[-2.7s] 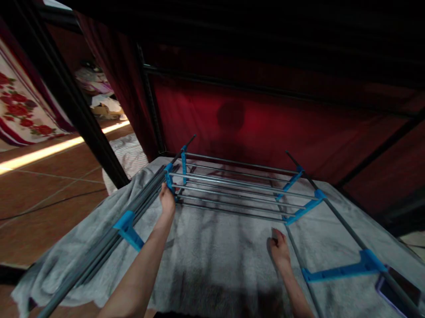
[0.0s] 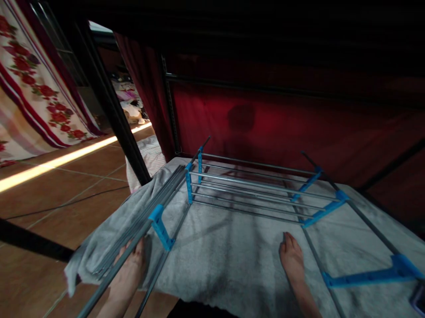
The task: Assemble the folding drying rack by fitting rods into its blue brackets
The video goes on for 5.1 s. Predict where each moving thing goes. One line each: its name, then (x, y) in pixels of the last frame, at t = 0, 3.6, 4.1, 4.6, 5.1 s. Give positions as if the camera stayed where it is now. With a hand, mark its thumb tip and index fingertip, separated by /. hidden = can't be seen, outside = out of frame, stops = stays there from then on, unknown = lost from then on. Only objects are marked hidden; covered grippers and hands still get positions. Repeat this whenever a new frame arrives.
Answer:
grey metal rod: hidden hidden (251, 257) (250, 246) (242, 237)
right hand: (284, 245)/(284, 233) (295, 243)/(288, 236) (304, 245)/(301, 241) (301, 235)/(300, 236) (300, 243)/(301, 242)

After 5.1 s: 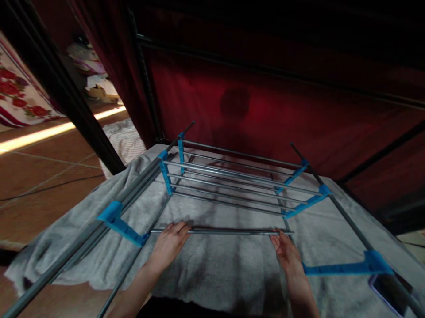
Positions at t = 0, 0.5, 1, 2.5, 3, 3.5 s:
metal drying rack with blue brackets: (229, 187) (229, 187) (229, 187) (220, 185) stops
grey metal rod: (222, 231) (225, 235) (224, 237) (213, 233) stops
left hand: (187, 233)/(191, 230) (183, 237)/(190, 236) (181, 238)/(189, 236) (164, 209)/(165, 205) (164, 207)/(166, 198) (167, 200)/(171, 199)
right hand: (280, 235)/(280, 234) (279, 242)/(278, 239) (277, 247)/(276, 242) unknown

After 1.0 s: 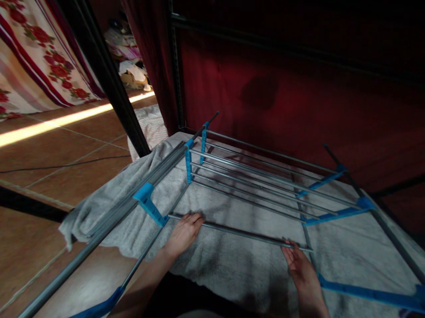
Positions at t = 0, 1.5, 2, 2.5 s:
metal drying rack with blue brackets: (246, 185) (240, 180) stops
grey metal rod: (239, 231) (229, 226) stops
left hand: (197, 224)/(204, 223) (182, 195)/(183, 191) (183, 193)/(185, 184) (186, 186)/(189, 186)

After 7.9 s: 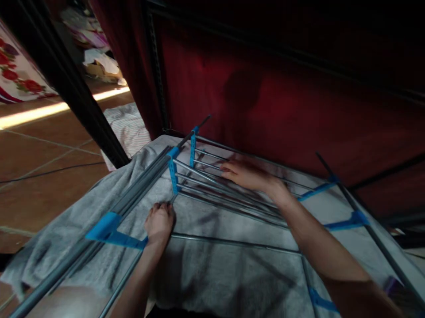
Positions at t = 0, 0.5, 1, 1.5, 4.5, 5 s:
metal drying rack with blue brackets: (234, 194) (231, 189) (235, 193) (240, 197) (252, 198) (249, 198)
grey metal rod: (236, 243) (228, 243) (231, 254) (235, 254) stops
left hand: (170, 206)/(167, 209) (173, 204)/(167, 206) (175, 209)/(170, 206) (146, 274)/(146, 268) unknown

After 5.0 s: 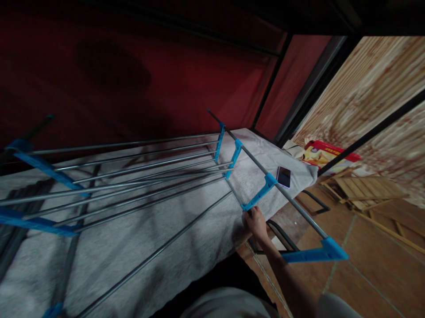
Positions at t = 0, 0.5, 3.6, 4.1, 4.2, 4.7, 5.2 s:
metal drying rack with blue brackets: (166, 184) (167, 182) (178, 170) (172, 174) (169, 175) (161, 184) (158, 183)
grey metal rod: (146, 184) (146, 184) hidden hidden hidden (162, 182) (153, 182)
right hand: (247, 213)/(246, 212) (234, 208)/(232, 200) (230, 186)/(227, 188) (230, 184)/(228, 186) (230, 185)/(228, 187) (231, 187)/(229, 187) (228, 180)/(226, 176)

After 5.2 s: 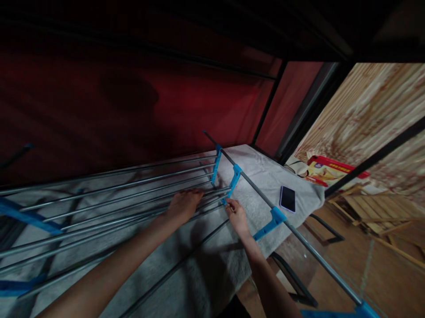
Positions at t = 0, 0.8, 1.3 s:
grey metal rod: (139, 217) (135, 216) (135, 207)
left hand: (199, 201)/(203, 201) (199, 199)/(203, 196) (205, 188)/(205, 185)
right hand: (228, 206)/(225, 201) (229, 194)/(231, 186) (233, 187)/(237, 175)

